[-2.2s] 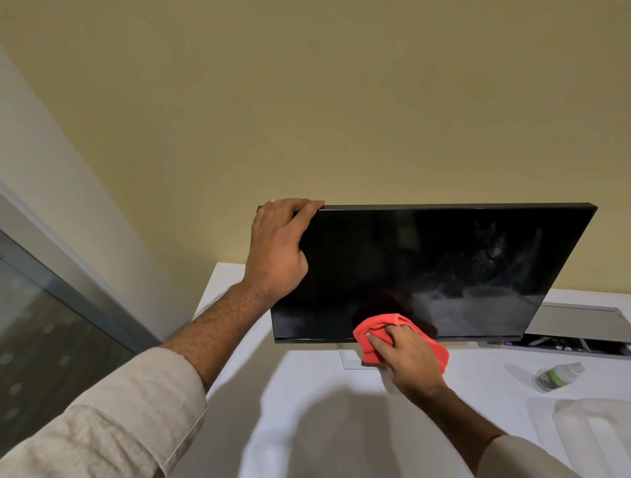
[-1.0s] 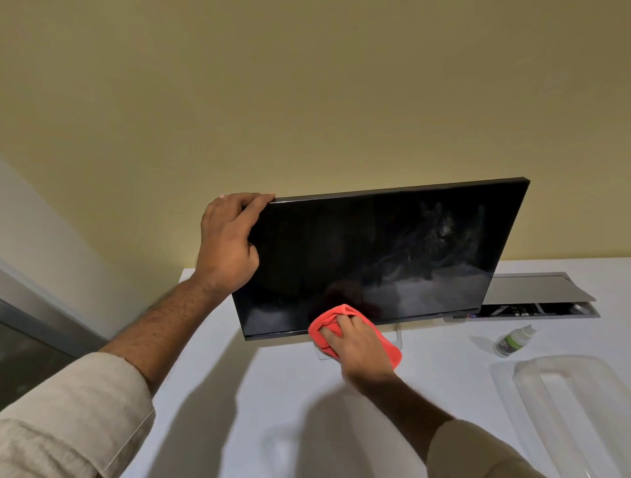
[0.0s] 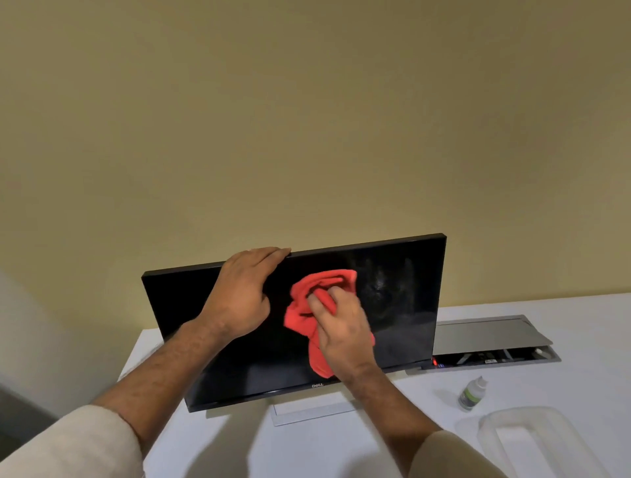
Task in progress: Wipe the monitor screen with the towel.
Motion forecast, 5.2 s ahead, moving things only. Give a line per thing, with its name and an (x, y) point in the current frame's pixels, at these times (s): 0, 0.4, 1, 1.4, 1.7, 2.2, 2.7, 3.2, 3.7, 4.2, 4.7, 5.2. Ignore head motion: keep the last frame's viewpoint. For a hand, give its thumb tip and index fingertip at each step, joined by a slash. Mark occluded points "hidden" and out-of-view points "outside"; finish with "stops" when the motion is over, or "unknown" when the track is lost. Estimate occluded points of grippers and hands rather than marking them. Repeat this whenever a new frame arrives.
red towel: (317, 310) (372, 270) (394, 267) (389, 261) (420, 292) (419, 271) (411, 375) (390, 299) (383, 310) (340, 365) (299, 326) (336, 372)
right hand: (318, 313)/(312, 296) (365, 265)/(373, 252) (386, 257)/(399, 244) (379, 256)/(384, 233) (421, 283)/(433, 271) (418, 262)/(429, 249) (437, 353)/(432, 353) (377, 302)/(378, 283) (381, 325)/(372, 299) (332, 404)/(310, 378) (292, 353)/(269, 336) (328, 407)/(306, 382)

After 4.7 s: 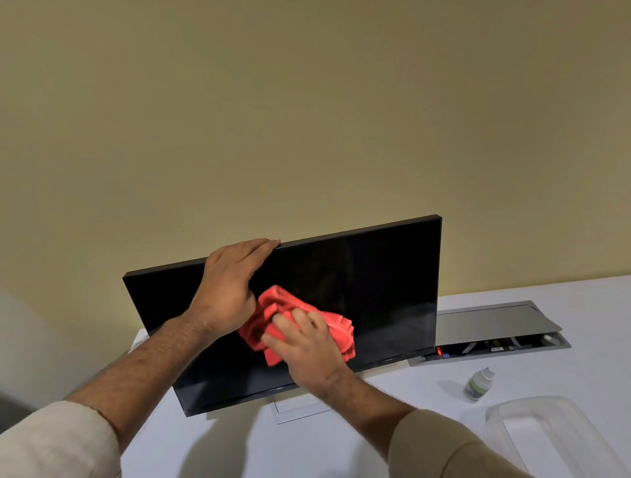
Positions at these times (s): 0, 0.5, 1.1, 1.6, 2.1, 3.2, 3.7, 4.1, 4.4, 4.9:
red towel: (294, 323) (335, 368) (304, 371) (407, 370) (446, 386) (336, 395) (346, 400) (309, 406) (240, 421) (213, 458)
left hand: (245, 289)/(273, 242) (239, 290)/(273, 240) (238, 292)/(273, 241) (240, 293)/(274, 241) (241, 294)/(273, 242) (241, 294)/(273, 241) (243, 298)/(275, 242) (194, 287)/(191, 252) (194, 287)/(188, 251) (197, 286)/(189, 246)
right hand: (287, 351)/(262, 334) (327, 405)/(304, 379) (300, 414)/(277, 386) (405, 403)/(381, 372) (423, 393)/(426, 356) (313, 434)/(305, 394) (331, 430)/(321, 386) (290, 425)/(285, 386) (221, 455)/(217, 419) (217, 454)/(192, 431)

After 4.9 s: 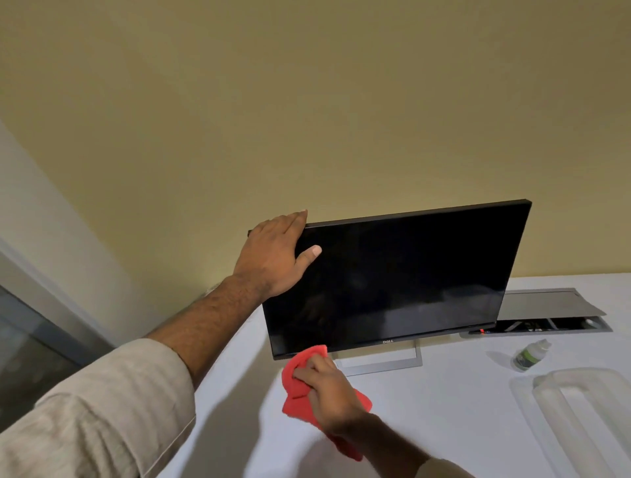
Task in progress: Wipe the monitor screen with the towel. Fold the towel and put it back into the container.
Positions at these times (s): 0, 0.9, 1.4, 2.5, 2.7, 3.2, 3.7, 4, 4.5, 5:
red towel: (312, 392) (400, 390) (447, 379) (451, 459) (443, 460) (450, 459) (451, 439) (473, 445) (543, 438) outside
left hand: (317, 244)/(303, 210) (401, 376)/(405, 364) (431, 366)/(448, 368) (419, 465)/(421, 452) (406, 468)/(384, 423) (413, 469)/(400, 424) (408, 448)/(426, 428) (416, 438)/(416, 433) (486, 428)/(477, 414) (507, 441)/(498, 428)
right hand: (315, 389)/(291, 370) (411, 384)/(433, 365) (474, 396)/(501, 343) (472, 397)/(457, 397) (476, 422)/(467, 413) (485, 444)/(470, 400) (492, 470)/(474, 409) (521, 466)/(530, 448) (602, 443)/(577, 407) outside

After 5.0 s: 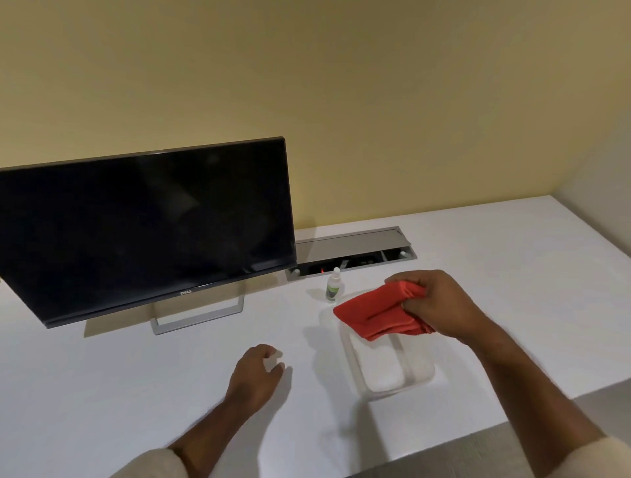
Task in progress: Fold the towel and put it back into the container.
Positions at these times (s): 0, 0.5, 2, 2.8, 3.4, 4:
red towel: (385, 310) (372, 342) stops
small spray bottle with green label: (333, 285) (333, 285) (336, 283) (387, 287) (397, 311) (388, 296)
left hand: (282, 363)/(278, 353) (295, 365)/(274, 337) (301, 347)/(276, 321) stops
right hand: (409, 305)/(385, 286) (376, 372)/(377, 341) (339, 274)/(338, 267) (395, 285)/(398, 279) (401, 309)/(402, 309) (392, 288)/(393, 282)

